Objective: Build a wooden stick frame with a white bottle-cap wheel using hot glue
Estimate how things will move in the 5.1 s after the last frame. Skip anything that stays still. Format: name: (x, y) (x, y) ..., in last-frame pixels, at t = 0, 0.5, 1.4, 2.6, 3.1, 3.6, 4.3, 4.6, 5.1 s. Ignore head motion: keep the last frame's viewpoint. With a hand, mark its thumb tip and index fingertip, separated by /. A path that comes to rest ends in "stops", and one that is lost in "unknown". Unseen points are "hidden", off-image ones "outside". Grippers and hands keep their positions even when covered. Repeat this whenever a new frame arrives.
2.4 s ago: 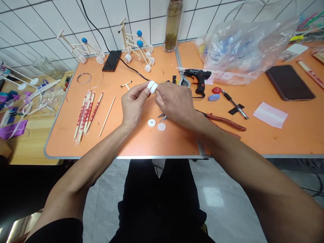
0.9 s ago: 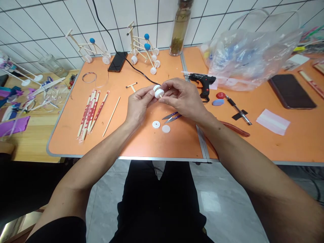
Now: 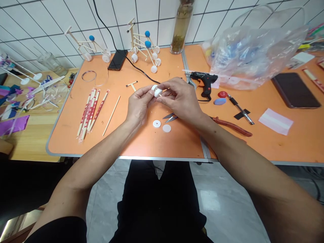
left hand: (156, 88)/(154, 88) (161, 91)/(157, 84) (165, 92)/(154, 88) (163, 90)/(156, 91) (163, 90)/(160, 90) (159, 88)/(159, 89) (158, 89)/(159, 90) (157, 89)/(157, 90) (160, 88)/(158, 87)
right hand: (155, 95)/(156, 91) (156, 90)/(162, 89) (166, 91)/(163, 93) (167, 94)/(166, 99) (166, 94)/(165, 98) (165, 94)/(164, 100) (163, 94)/(163, 101) (164, 97)/(161, 98) (156, 88)/(162, 99)

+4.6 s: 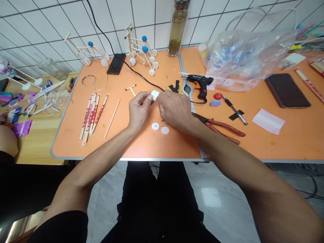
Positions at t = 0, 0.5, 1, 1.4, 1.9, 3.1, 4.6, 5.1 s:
left hand: (155, 94)/(155, 94) (157, 93)/(155, 91) (155, 92)/(153, 94) (154, 94)/(153, 99) (155, 88)/(155, 98) (152, 88)/(148, 105) (162, 96)/(158, 93) (159, 93)/(158, 91)
right hand: (162, 100)/(159, 101) (154, 92)/(160, 102) (158, 93)/(163, 101) (163, 96)/(164, 102) (162, 99)/(161, 104) (161, 100)/(162, 106) (163, 97)/(160, 101) (164, 96)/(162, 101)

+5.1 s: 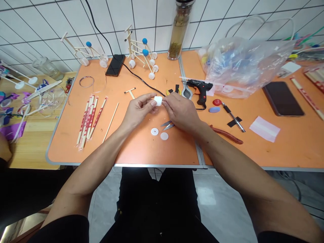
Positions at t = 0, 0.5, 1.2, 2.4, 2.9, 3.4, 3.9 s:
left hand: (159, 100)/(158, 97) (158, 99)/(156, 97) (160, 101)/(159, 101) (159, 104)/(156, 95) (162, 108)/(161, 98) (163, 109)/(159, 101) (165, 112)/(156, 100)
right hand: (164, 102)/(162, 106) (163, 102)/(162, 105) (166, 103)/(164, 109) (161, 106)/(162, 99) (159, 101)/(163, 101) (158, 103)/(161, 104) (155, 110)/(155, 102)

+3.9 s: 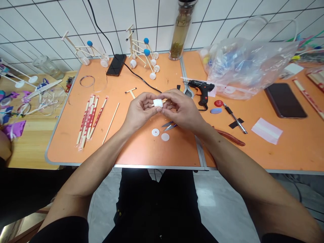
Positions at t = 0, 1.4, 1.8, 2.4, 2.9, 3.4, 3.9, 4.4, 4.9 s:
left hand: (167, 113)/(157, 100) (166, 110)/(155, 100) (162, 105)/(155, 97) (159, 102)/(154, 104) (160, 104)/(155, 105) (159, 104)/(155, 107) (158, 101)/(153, 104) (159, 103)/(154, 105) (158, 105)/(156, 105)
right hand: (157, 110)/(156, 102) (165, 103)/(163, 103) (164, 102)/(164, 102) (165, 102)/(164, 103) (165, 102)/(164, 103) (166, 104)/(165, 107) (164, 104)/(162, 102) (165, 103)/(163, 104) (167, 102)/(165, 104)

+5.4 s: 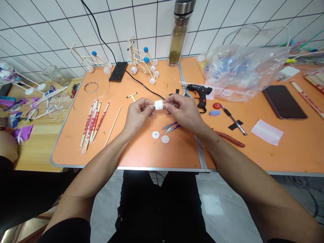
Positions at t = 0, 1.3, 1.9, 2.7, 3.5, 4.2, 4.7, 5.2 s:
white bottle-cap wheel with stick axle: (159, 105) (160, 106) (156, 116) (154, 118) (155, 118) (155, 118) (154, 116) (138, 97)
wooden stick fork frame with T handle: (134, 100) (134, 100) (135, 104) (138, 103) (150, 97) (169, 87) (174, 85) (158, 104)
left hand: (155, 106)/(153, 107) (132, 92)/(131, 93) (134, 109)/(132, 110) (131, 107)/(132, 107) (146, 99)/(140, 97) (142, 106)/(140, 100) (155, 120)/(152, 117) (147, 100)/(139, 96)
right hand: (165, 106)/(164, 106) (161, 112)/(158, 106) (159, 120)/(156, 116) (158, 122)/(154, 116) (153, 103)/(159, 107) (163, 92)/(169, 98) (166, 91)/(173, 95) (160, 108)/(163, 111)

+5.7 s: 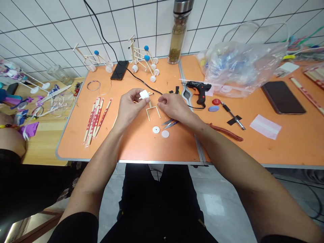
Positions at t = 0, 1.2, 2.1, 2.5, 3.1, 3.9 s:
white bottle-cap wheel with stick axle: (144, 95) (155, 103) (155, 101) (154, 102) (155, 101) (156, 101)
left hand: (154, 98)/(146, 94) (160, 105)/(155, 101) (161, 104)/(154, 100) (160, 100)/(154, 100) (160, 102)/(154, 99) (159, 98)/(153, 96)
right hand: (159, 104)/(158, 105) (152, 106)/(153, 102) stops

